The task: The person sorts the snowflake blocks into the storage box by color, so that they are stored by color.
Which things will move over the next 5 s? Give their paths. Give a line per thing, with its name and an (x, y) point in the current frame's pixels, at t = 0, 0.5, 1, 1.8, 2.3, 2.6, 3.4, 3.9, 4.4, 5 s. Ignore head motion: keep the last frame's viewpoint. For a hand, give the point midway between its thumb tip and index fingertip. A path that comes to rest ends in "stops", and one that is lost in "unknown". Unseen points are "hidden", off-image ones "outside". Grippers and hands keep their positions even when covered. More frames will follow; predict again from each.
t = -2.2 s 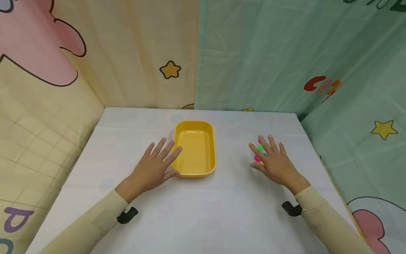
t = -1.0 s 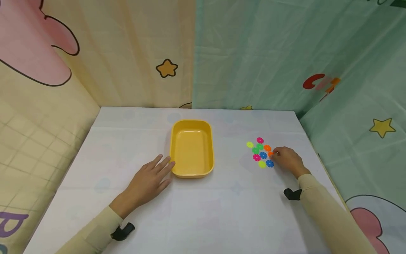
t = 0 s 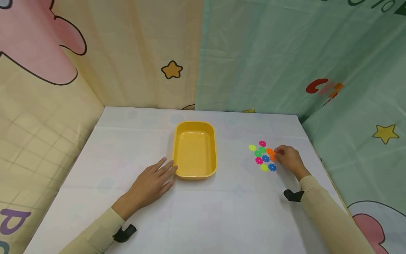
orange snowflake block: (273, 156) (261, 143) (243, 135) (218, 130) (198, 130) (194, 131) (184, 137) stops
left hand: (173, 177) (172, 178) (173, 178) (170, 178) (170, 179) (170, 180) (170, 181) (176, 186) (179, 192) (178, 191)
right hand: (275, 154) (262, 141) (245, 133) (220, 128) (199, 129) (194, 129) (187, 137) (189, 133) (200, 122) (255, 129)

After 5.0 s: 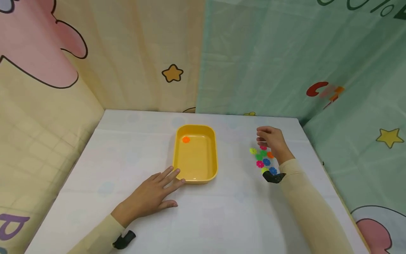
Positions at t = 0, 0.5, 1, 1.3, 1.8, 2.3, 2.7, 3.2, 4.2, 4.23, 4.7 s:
orange snowflake block: (270, 155) (270, 155) (270, 155) (270, 155) (271, 155) (271, 156) (267, 143) (242, 128) (202, 128) (201, 128) (194, 135)
right hand: (256, 131) (273, 145) (276, 150) (273, 152) (271, 155) (273, 154) (269, 140) (245, 127) (204, 127) (203, 127) (196, 134)

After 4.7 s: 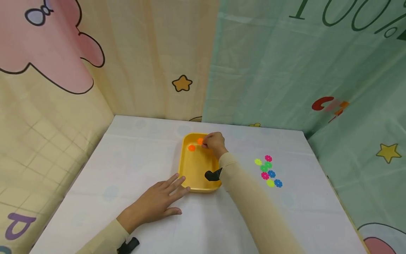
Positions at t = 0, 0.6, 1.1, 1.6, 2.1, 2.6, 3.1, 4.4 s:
right hand: (202, 141) (201, 146) (203, 146) (201, 146) (219, 131) (254, 139) (273, 150) (268, 165)

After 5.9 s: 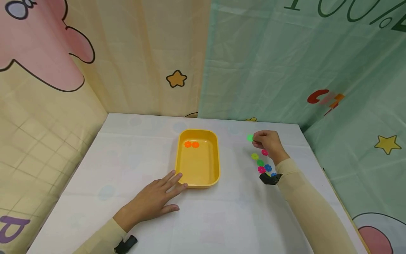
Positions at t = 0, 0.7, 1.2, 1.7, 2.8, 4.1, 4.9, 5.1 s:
green snowflake block: (251, 138) (233, 131) (216, 131) (198, 136) (186, 151) stops
right hand: (253, 136) (236, 129) (218, 131) (200, 135) (188, 150) (209, 134) (264, 148) (265, 152)

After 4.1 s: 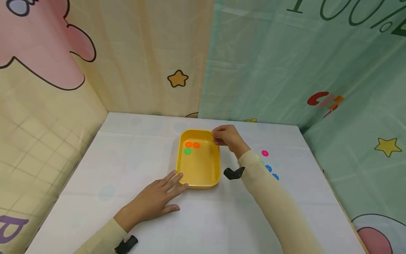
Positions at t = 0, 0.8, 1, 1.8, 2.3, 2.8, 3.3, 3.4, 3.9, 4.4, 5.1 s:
green snowflake block: (262, 163) (262, 163) (262, 163) (262, 163) (261, 163) (261, 163) (257, 152) (255, 149) (243, 139) (229, 135) (210, 135)
right hand: (211, 134) (265, 148) (266, 153) (260, 161) (259, 164) (260, 162) (258, 150) (257, 147) (245, 137) (230, 133) (211, 133)

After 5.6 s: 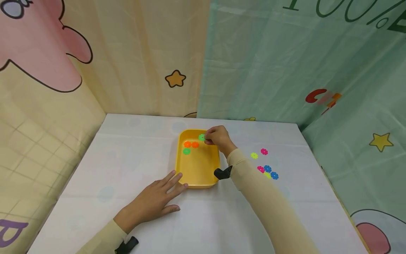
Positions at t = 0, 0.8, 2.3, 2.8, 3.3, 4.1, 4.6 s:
green snowflake block: (202, 138) (195, 146) (195, 151) stops
right hand: (203, 136) (196, 144) (201, 140) (231, 136) (262, 143) (275, 163) (273, 173)

